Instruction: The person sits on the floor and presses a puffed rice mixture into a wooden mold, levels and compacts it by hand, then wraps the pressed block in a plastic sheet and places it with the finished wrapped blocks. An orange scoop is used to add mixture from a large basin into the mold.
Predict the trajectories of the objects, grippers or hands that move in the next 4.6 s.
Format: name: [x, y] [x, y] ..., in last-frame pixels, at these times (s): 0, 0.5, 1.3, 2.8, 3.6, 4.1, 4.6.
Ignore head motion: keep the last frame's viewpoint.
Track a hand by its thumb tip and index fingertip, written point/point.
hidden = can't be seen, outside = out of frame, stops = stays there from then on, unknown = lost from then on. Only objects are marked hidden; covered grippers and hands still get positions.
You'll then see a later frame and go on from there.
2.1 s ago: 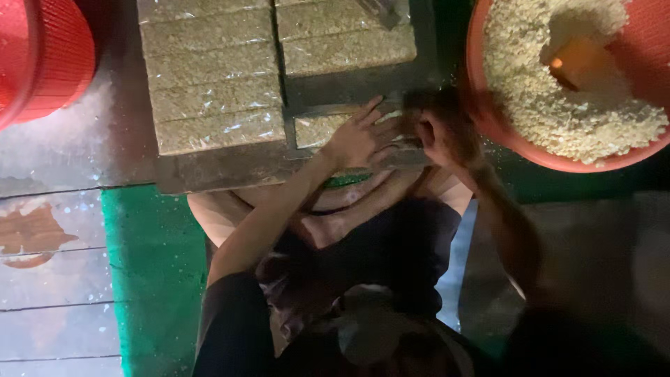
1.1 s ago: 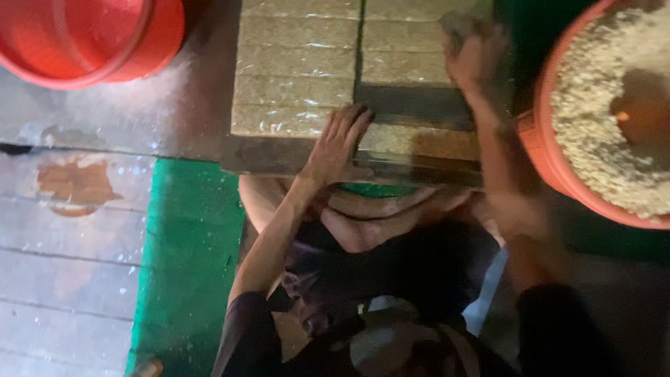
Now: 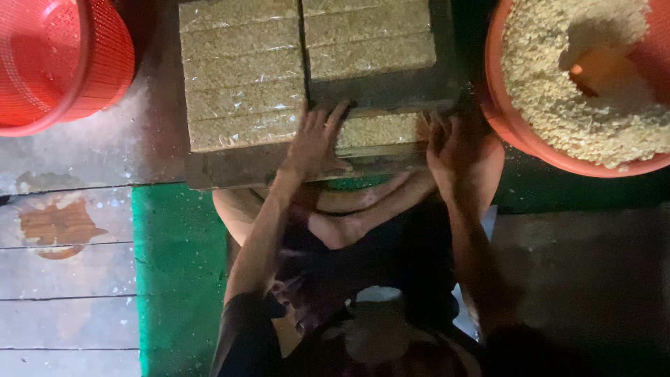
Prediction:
rectangular wooden mold: [387, 134] [398, 167] [378, 142] [371, 116] stops
clear plastic sheet: hidden hidden hidden [318, 183] [352, 174] [365, 146] [351, 80]
left hand: [348, 169]/[341, 102] [344, 181]/[346, 177] [354, 181]/[347, 145] [283, 165]/[301, 175] [331, 164]/[324, 160] [347, 130]/[345, 126] [338, 116]/[330, 118]
right hand: [442, 132]/[448, 119] [458, 162]/[464, 149] [505, 192]/[517, 176] [338, 153]/[337, 147] [390, 153]/[389, 128] [370, 123]/[381, 99] [364, 114]/[370, 78]

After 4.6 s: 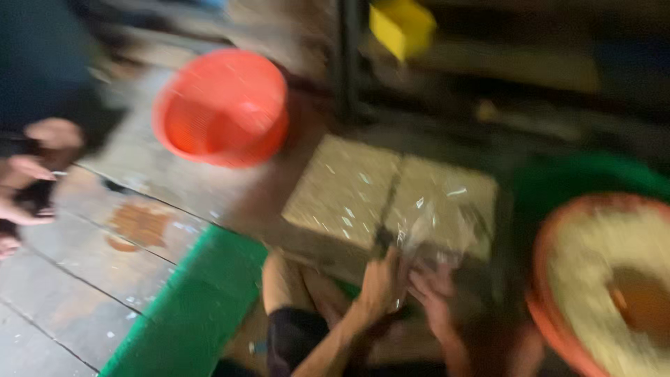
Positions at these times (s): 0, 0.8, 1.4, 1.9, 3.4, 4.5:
clear plastic sheet: [427, 241] [458, 288] [439, 295] [437, 291] [431, 281] [428, 300]
orange plastic scoop: [641, 301] [641, 301] [641, 301] [641, 301] [641, 301] outside
left hand: [406, 263]/[398, 261] [393, 324]/[406, 330] [413, 299]/[407, 259] [421, 302]/[406, 259] [381, 264]/[350, 230] [396, 302]/[394, 285]
right hand: [430, 271]/[442, 246] [493, 299]/[488, 296] [500, 317]/[511, 315] [507, 311]/[506, 307] [399, 291]/[386, 273] [638, 334]/[645, 341]

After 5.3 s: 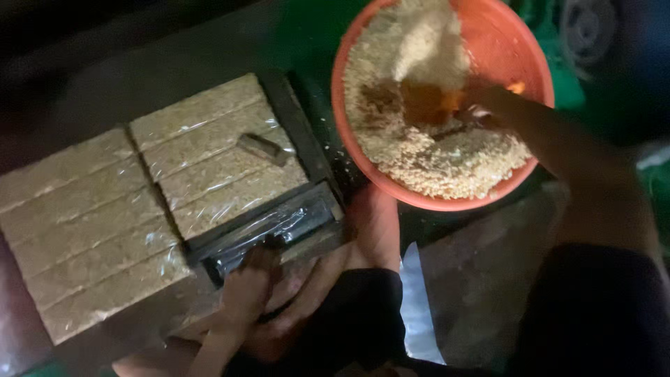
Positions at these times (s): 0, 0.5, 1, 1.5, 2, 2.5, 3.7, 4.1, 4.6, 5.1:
orange plastic scoop: [431, 103] [465, 69] [380, 102] [261, 181] [256, 193] [306, 190] [438, 98] stops
left hand: [275, 269]/[272, 253] [274, 263]/[276, 241] [282, 259]/[274, 230] [208, 270]/[210, 261] [207, 265]/[194, 250] [239, 215]/[228, 210] [234, 273]/[196, 224] [221, 265]/[211, 256] [224, 266]/[214, 263] [223, 248]/[210, 240]
right hand: [446, 119]/[456, 120] [481, 112]/[479, 99] [416, 136]/[429, 152] [275, 193]/[296, 180] [274, 204]/[285, 192] [328, 191]/[332, 180] [321, 220]/[304, 208] [282, 220]/[269, 221] [258, 238]/[250, 238] [314, 216]/[302, 220]

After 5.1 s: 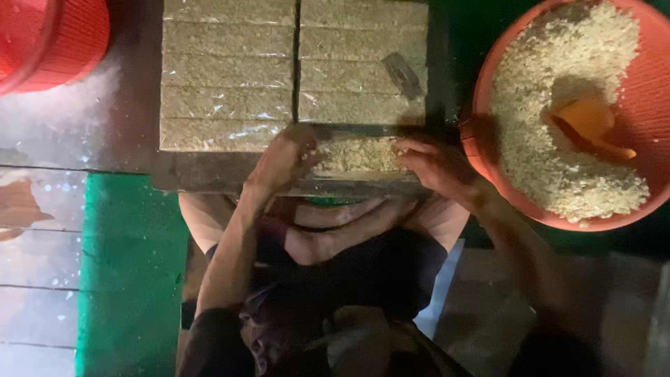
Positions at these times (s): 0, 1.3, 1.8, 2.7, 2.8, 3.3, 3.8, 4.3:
left hand: [327, 155]/[317, 144] [374, 146]/[372, 131] [374, 170]/[377, 151] [313, 136]/[305, 108] [320, 138]/[317, 117] [313, 130]/[315, 125] [304, 118]/[314, 122] [312, 137]/[313, 137]
right hand: [415, 170]/[403, 167] [511, 132]/[503, 125] [558, 112]/[561, 102] [313, 182]/[335, 143] [339, 178]/[366, 141] [342, 175]/[370, 137] [298, 194]/[304, 151] [332, 182]/[348, 142]

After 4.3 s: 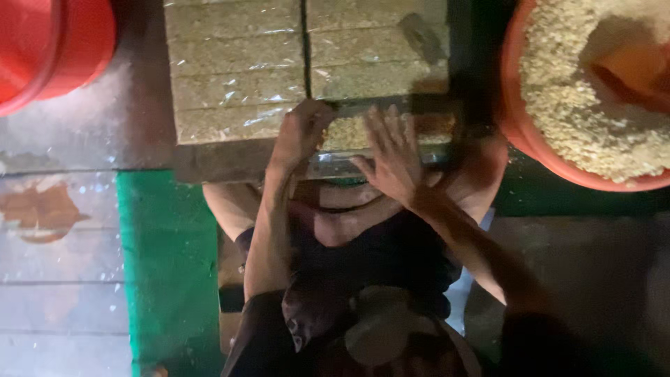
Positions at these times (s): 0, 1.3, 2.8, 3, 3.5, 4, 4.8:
clear plastic sheet: [366, 150] [366, 150] [377, 138] [384, 135] [379, 139] [382, 135] [358, 132]
left hand: [328, 113]/[329, 112] [409, 119]/[409, 105] [372, 184]/[390, 139] [354, 178]/[364, 139] [332, 157]/[342, 121] [389, 131]/[385, 101] [338, 138]/[332, 108]
right hand: [353, 158]/[366, 114] [430, 132]/[455, 100] [405, 127]/[402, 109] [378, 163]/[360, 134] [411, 131]/[404, 105] [412, 134]/[406, 115] [367, 154]/[365, 102]

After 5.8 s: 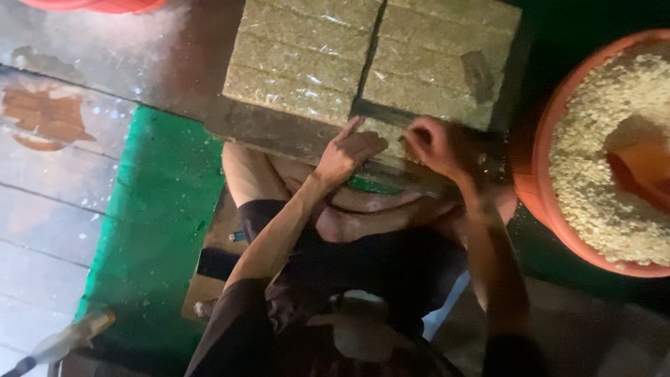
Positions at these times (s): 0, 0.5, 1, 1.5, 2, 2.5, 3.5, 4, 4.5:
clear plastic sheet: [410, 145] [407, 138] [407, 138] [416, 143] [416, 141] [411, 154] [405, 158] [417, 158] [412, 155]
left hand: [369, 154]/[384, 143] [352, 128]/[333, 110] [373, 143]/[359, 112] [371, 159]/[388, 139] [376, 165]/[396, 146] [446, 182]/[472, 163] [468, 191]/[478, 154] [459, 187]/[475, 168] [443, 191]/[460, 167]
right hand: [410, 134]/[414, 132] [372, 111]/[375, 108] [380, 94]/[367, 104] [377, 119]/[381, 115] [397, 121]/[400, 117] [492, 190]/[488, 185] [478, 204]/[471, 193] [449, 214]/[458, 200] [480, 163]/[482, 162]

